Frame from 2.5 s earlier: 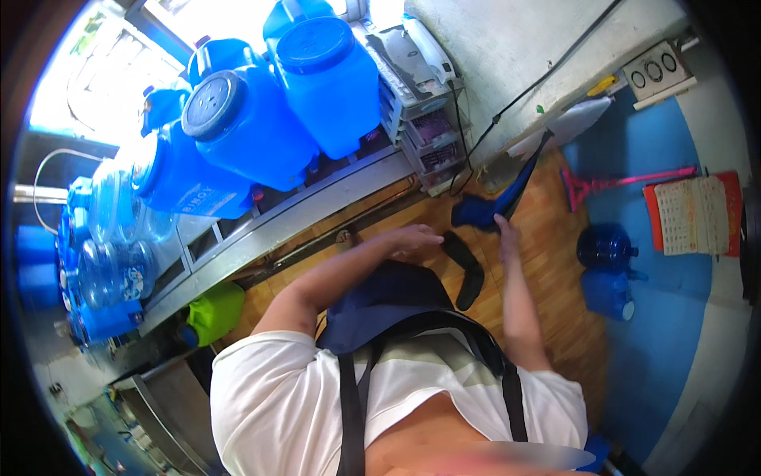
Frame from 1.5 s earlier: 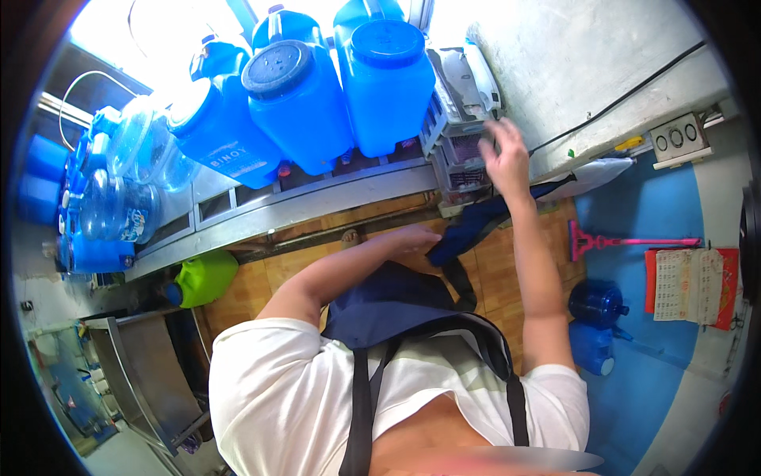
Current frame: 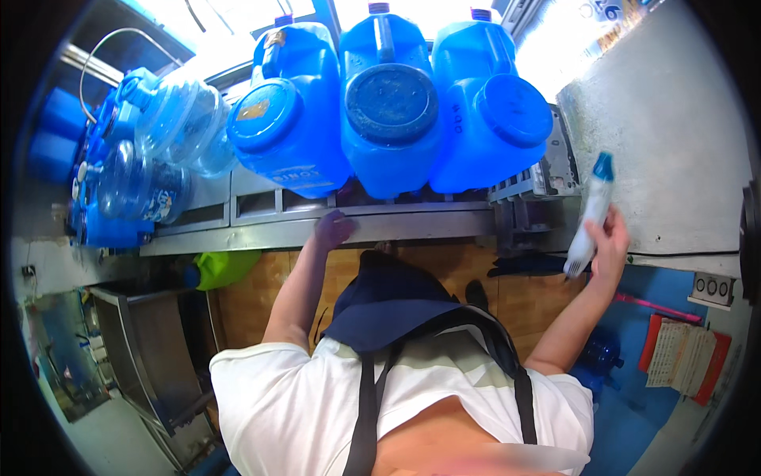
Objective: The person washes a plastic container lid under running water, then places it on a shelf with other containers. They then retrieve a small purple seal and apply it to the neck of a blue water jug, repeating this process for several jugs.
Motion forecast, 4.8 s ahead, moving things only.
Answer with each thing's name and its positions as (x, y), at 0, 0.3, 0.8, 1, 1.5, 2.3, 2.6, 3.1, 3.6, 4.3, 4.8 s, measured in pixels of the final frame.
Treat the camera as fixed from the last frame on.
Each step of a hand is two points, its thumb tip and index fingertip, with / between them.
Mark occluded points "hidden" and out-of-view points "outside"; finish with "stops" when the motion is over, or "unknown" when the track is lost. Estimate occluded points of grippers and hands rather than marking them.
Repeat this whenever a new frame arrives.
white handheld tool with teal tip: (591, 214) (438, 240) (399, 194) (391, 197) (380, 197) (382, 194) (383, 193) (382, 194) (376, 208) stops
left hand: (341, 209)/(348, 215) (336, 187)/(347, 190) (341, 179)/(352, 185) (344, 178)/(351, 185) (342, 175)/(346, 183) (343, 179)/(349, 185) (344, 181)/(347, 186) (342, 180)/(346, 186) (338, 180)/(350, 184) stops
right hand: (586, 217)/(596, 197) (437, 254)/(434, 228) (405, 205)/(399, 179) (397, 207)/(395, 187) (385, 203)/(381, 189) (387, 201)/(382, 184) (389, 200)/(388, 186) (386, 204)/(387, 192) (377, 223)/(383, 207) (378, 220)/(382, 205) (382, 216)/(383, 203)

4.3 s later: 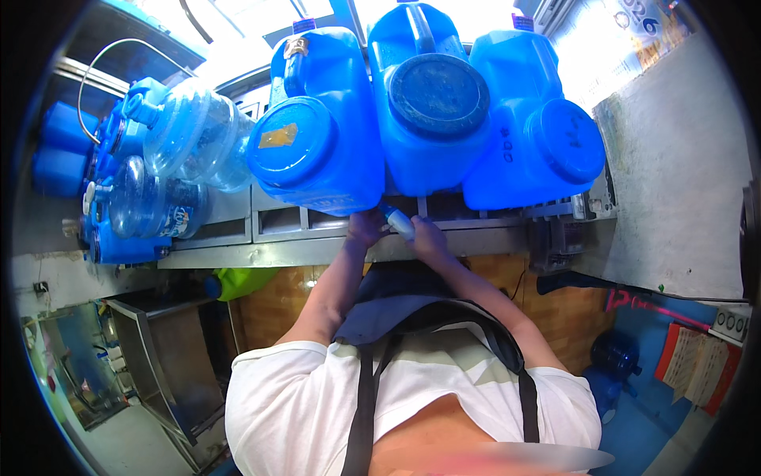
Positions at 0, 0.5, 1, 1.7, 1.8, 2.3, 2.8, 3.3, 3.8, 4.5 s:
left hand: (366, 198)/(380, 200) (364, 196)/(381, 197) (368, 197)/(384, 202) (370, 204)/(378, 206) (374, 210)/(379, 207) (364, 223)/(361, 214) (371, 221)/(365, 204) (375, 216)/(370, 201) (364, 214)/(366, 212) (361, 194)/(369, 187)
right hand: (410, 242)/(414, 226) (415, 238)/(416, 224) (418, 220)/(417, 207) (416, 227)/(415, 215) (416, 224)/(415, 212) (409, 230)/(410, 220) (400, 231)/(404, 218) (408, 232)/(412, 219) (410, 231)/(411, 219) (421, 230)/(419, 213)

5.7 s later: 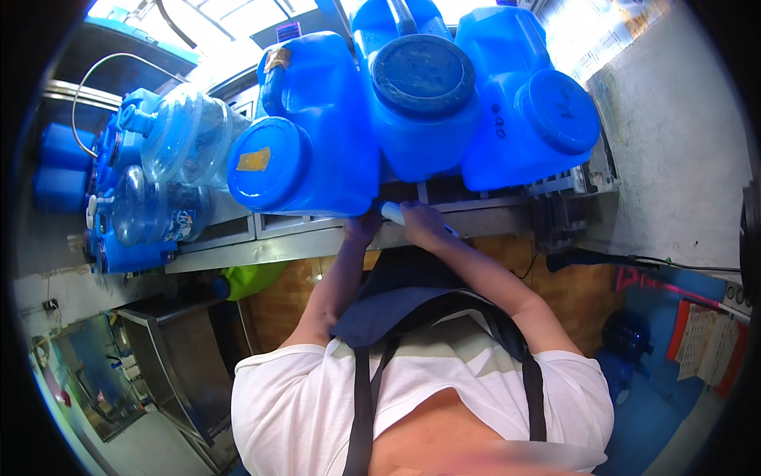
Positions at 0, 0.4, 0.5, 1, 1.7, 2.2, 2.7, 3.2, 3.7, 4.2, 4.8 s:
white handheld tool with teal tip: (398, 215) (397, 211) (395, 215) (428, 223) (482, 225) (459, 196) (452, 211) (456, 202) stops
blue water jug with dark lid: (417, 89) (417, 89) (417, 89) (417, 89) (401, 88) stops
left hand: (357, 199)/(368, 198) (359, 203)/(367, 201) (363, 209)/(368, 207) (394, 226)/(394, 223) (416, 169)/(418, 176) (426, 167)/(429, 174) (424, 167)/(426, 177) (428, 166)/(431, 173) (421, 168)/(430, 177) (426, 177)/(430, 175) (422, 191)/(424, 185)
right hand: (411, 224)/(407, 211) (407, 217)/(405, 208) (405, 219)/(404, 211) (435, 232)/(434, 219) (485, 239)/(490, 223) (458, 208)/(468, 194) (450, 219)/(459, 207) (455, 209)/(462, 200) (454, 214)/(461, 205) stops

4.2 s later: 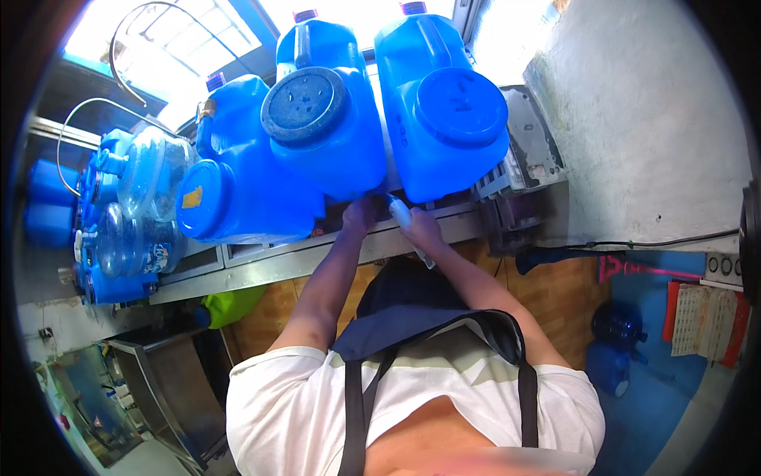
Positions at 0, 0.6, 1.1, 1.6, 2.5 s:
white handheld tool with teal tip: (404, 218) (399, 217) (407, 209) (409, 211) (431, 260)
left hand: (372, 195)/(378, 193) (373, 209)/(376, 203) (363, 180)/(371, 175) (364, 196)/(374, 195) (441, 182)/(441, 175)
right hand: (402, 227)/(410, 216) (403, 230)/(409, 218) (413, 222)/(416, 208) (415, 221)/(415, 205) (440, 272)/(441, 259)

